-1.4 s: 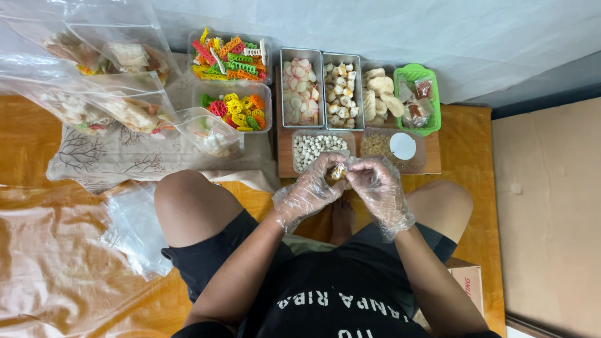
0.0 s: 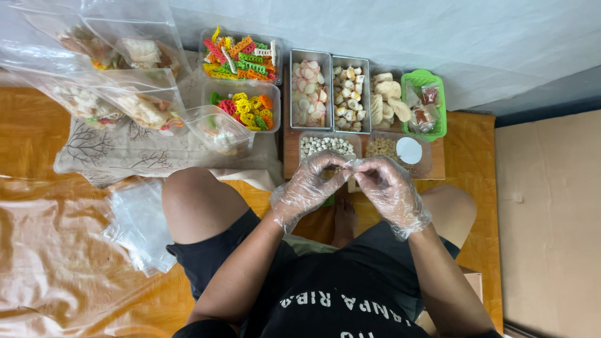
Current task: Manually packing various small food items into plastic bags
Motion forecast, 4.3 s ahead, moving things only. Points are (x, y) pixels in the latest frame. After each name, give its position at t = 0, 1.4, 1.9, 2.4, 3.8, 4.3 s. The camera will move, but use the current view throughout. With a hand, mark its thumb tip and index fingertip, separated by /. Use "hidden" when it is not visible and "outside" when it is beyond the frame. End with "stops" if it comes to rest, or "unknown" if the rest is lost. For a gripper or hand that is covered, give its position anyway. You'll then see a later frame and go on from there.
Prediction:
clear zip bag of mixed crackers: (222, 131) (211, 135) (214, 139) (260, 146) (331, 156) (372, 135)
small packet of dry macaroni: (334, 172) (199, 124) hidden hidden (365, 168) (430, 139)
left hand: (350, 171)/(350, 164) (170, 136)/(175, 130) (174, 132)/(175, 136) (186, 151)/(209, 126) (317, 154)/(346, 171) (320, 151)/(320, 154)
right hand: (355, 173)/(358, 167) (216, 119)/(223, 117) (225, 149)/(224, 143) (283, 115)/(281, 112) (406, 55)/(431, 79) (517, 81)/(509, 78)

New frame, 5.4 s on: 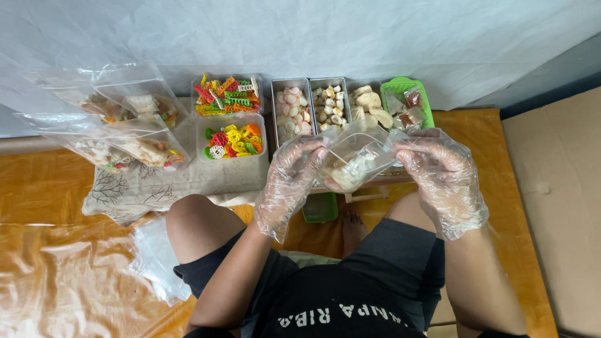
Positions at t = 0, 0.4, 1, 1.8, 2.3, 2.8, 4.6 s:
clear zip bag of mixed crackers: (357, 158) (353, 138) (244, 188) (286, 178) (305, 175) (303, 180) (312, 193)
left hand: (322, 150)/(323, 142) (308, 145)/(320, 152) (241, 165)/(254, 163) (237, 169)/(247, 178) (235, 164)/(250, 178) (235, 166)/(253, 174) (270, 161)/(283, 179)
right hand: (400, 149)/(400, 143) (402, 136)/(402, 131) (280, 165)/(274, 170) (277, 171)/(278, 180) (305, 187)/(306, 194) (308, 190)/(309, 197) (280, 174)/(285, 185)

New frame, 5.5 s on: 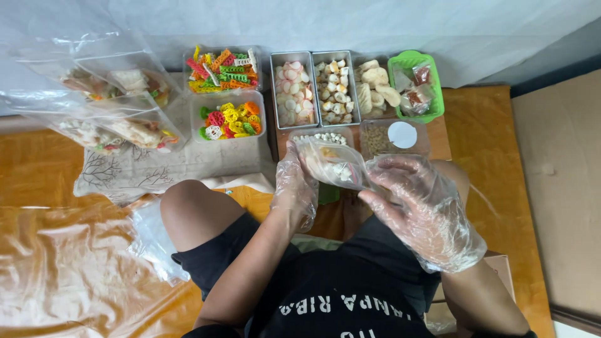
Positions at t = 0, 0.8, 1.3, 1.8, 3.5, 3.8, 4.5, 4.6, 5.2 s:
clear zip bag of mixed crackers: (332, 165) (488, 173) outside (589, 300) hidden hidden hidden hidden hidden
left hand: (291, 138)/(304, 149) (433, 155)/(437, 127) (591, 232)/(594, 230) (600, 268)/outside (292, 161)/(290, 158) (290, 142)/(288, 132) (127, 145)/(123, 144) (100, 180)/(99, 179) (168, 244)/(133, 259)
right hand: (358, 194)/(371, 168) (553, 199)/(552, 191) outside outside unknown

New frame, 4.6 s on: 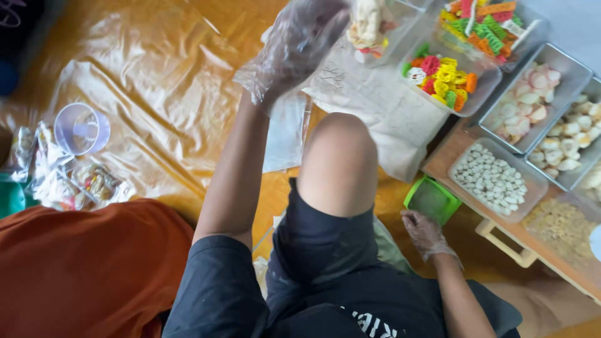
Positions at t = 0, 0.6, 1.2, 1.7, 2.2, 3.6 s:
empty clear zip bag: hidden (282, 112) (283, 107) (257, 101) outside outside
left hand: (337, 42)/(332, 40) (293, 137)/(260, 124) (299, 126)/(282, 117) (253, 112)/(255, 115) outside outside
right hand: (402, 219)/(402, 214) (398, 221)/(401, 215) (399, 220)/(400, 216) (398, 226)/(397, 220) outside outside

